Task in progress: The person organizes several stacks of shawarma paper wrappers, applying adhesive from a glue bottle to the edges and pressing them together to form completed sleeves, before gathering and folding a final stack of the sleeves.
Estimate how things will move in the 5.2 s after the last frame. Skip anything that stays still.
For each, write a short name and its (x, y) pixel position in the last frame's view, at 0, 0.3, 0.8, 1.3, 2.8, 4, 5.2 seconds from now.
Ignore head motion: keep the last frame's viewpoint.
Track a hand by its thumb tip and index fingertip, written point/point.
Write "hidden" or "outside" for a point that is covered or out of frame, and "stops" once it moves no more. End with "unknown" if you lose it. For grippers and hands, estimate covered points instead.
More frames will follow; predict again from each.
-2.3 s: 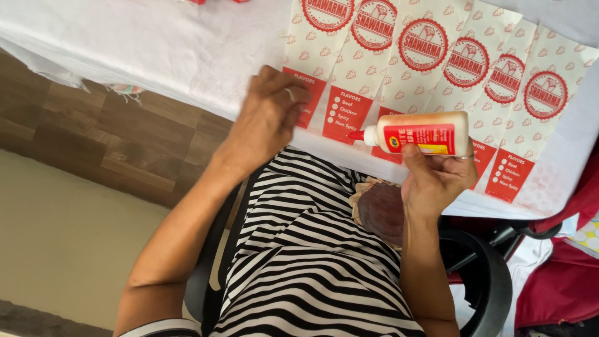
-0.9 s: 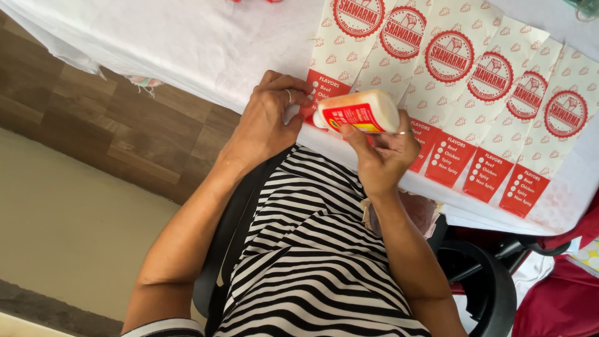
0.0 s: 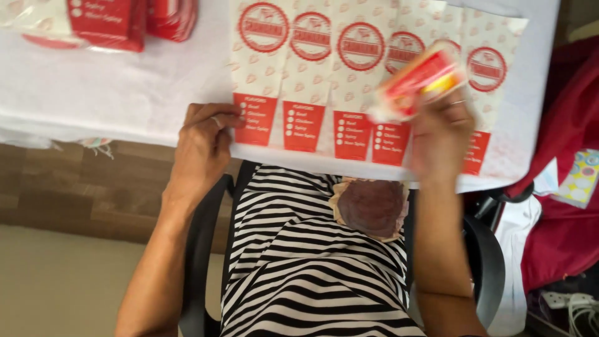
white glue bottle with red cap: (418, 84) (545, 100) (547, 88) (543, 104) stops
shawarma paper sleeve: (445, 84) (445, 84) (445, 84) (445, 84) (445, 84) (450, 100) (446, 103)
shawarma paper sleeve: (483, 94) (483, 94) (483, 94) (477, 98) (478, 110) (484, 109) (484, 109)
left hand: (222, 131)/(243, 128) (229, 123)/(246, 109) (438, 151)/(447, 142) (470, 174)/(479, 160) (471, 165)/(470, 157) (429, 169)/(431, 162) (419, 162)/(422, 158)
right hand: (415, 97)/(431, 80) (560, 89)/(568, 85) (564, 100)/(581, 79) (490, 180)/(498, 171) (493, 163)/(505, 165) (452, 174)/(456, 165) (450, 154)/(464, 152)

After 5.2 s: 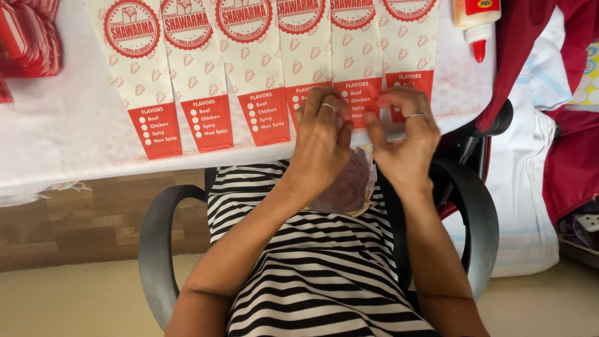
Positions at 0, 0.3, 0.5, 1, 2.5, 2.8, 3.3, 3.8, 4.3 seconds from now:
left hand: (348, 125)/(345, 121) (340, 128)/(345, 116) (358, 120)/(350, 113) (341, 127)/(349, 115) (300, 134)/(293, 132) (299, 132)/(297, 127) (292, 132)/(297, 126) (253, 149)/(248, 135) (250, 149)/(249, 145)
right hand: (368, 109)/(379, 104) (372, 108)/(376, 105) (370, 108)/(376, 103) (374, 111)/(379, 103) (309, 124)/(321, 114) (324, 121)/(323, 114) (305, 124)/(317, 112) (272, 147)/(268, 133) (269, 146)/(270, 141)

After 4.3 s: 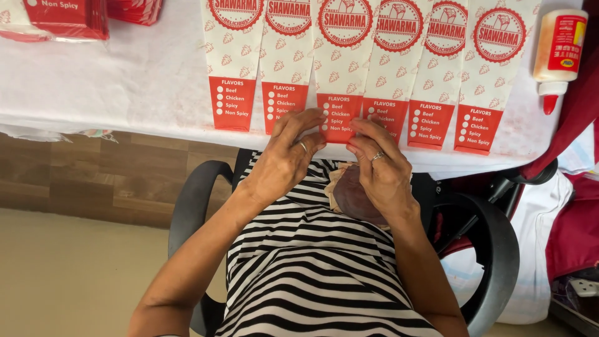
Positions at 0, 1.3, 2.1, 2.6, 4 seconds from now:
left hand: (327, 141)/(325, 137) (322, 132)/(321, 119) (269, 136)/(265, 127) (265, 135)/(263, 129) (261, 127)/(256, 117)
right hand: (349, 142)/(350, 138) (349, 126)/(354, 121) (285, 141)/(285, 126) (285, 135)/(288, 134) (280, 126)/(289, 117)

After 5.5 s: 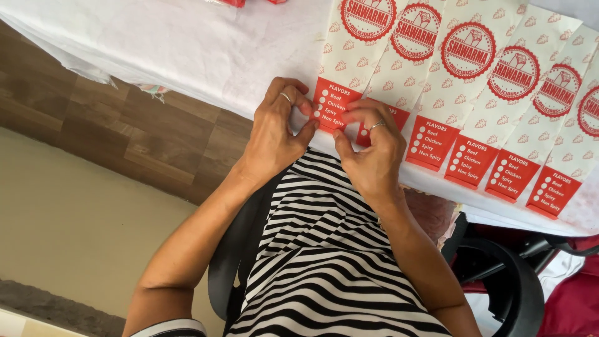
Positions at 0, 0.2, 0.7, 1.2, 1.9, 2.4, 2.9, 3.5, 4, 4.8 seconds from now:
shawarma paper sleeve: (353, 51) (353, 53) (354, 51) (357, 46) (370, 50) (413, 58) hidden hidden hidden hidden
shawarma paper sleeve: (579, 142) (579, 142) (579, 142) (579, 142) (579, 142) (508, 108) hidden hidden hidden hidden
left hand: (316, 119)/(307, 111) (315, 120)/(311, 109) (313, 116)/(297, 100) (335, 121)/(309, 101) (317, 110)/(321, 101) (454, 99)/(411, 48) (509, 98)/(468, 34) (402, 225)/(405, 214) (398, 216)/(395, 214) (465, 95)/(429, 62)
right hand: (333, 124)/(346, 118) (326, 124)/(342, 114) (336, 130)/(343, 118) (336, 131)/(342, 117) (512, 143)/(561, 127) (466, 144)/(522, 117) (468, 136)/(540, 100) (411, 233)/(418, 222) (432, 243)/(439, 239) (482, 121)/(505, 112)

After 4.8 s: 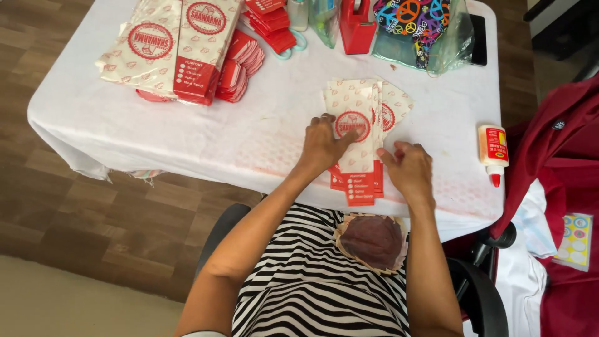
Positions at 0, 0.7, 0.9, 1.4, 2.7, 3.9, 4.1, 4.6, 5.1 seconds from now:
stack of shawarma paper sleeves: (357, 136) (360, 103) (340, 122) (343, 120) (350, 128) (359, 154) (358, 153) (358, 144) (355, 148)
left hand: (357, 135)/(333, 122) (356, 121)/(330, 118) (348, 123)/(329, 117) (337, 128)/(318, 120) (348, 138)/(337, 119) (326, 145)/(309, 115) stops
right hand: (381, 152)/(395, 146) (372, 125)/(373, 106) (370, 132)/(369, 124) (393, 131)/(389, 121) (390, 171)/(456, 137) (427, 161)/(430, 159) (428, 156)/(431, 155) (407, 160)/(420, 148) (428, 154)/(432, 145)

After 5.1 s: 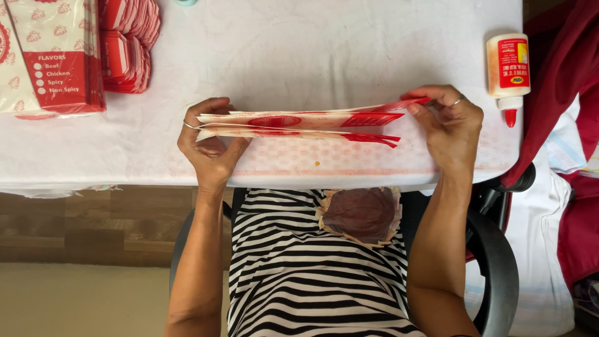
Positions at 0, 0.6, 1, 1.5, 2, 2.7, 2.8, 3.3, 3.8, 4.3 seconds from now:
right hand: (405, 104)/(409, 90) (384, 125)/(396, 110) (376, 125)/(391, 108) (388, 117)/(395, 103) (383, 139)/(384, 128) (387, 151)/(398, 127) (403, 140)/(408, 130) (401, 130)/(408, 120) (393, 128)/(400, 124) (381, 132)/(389, 116)

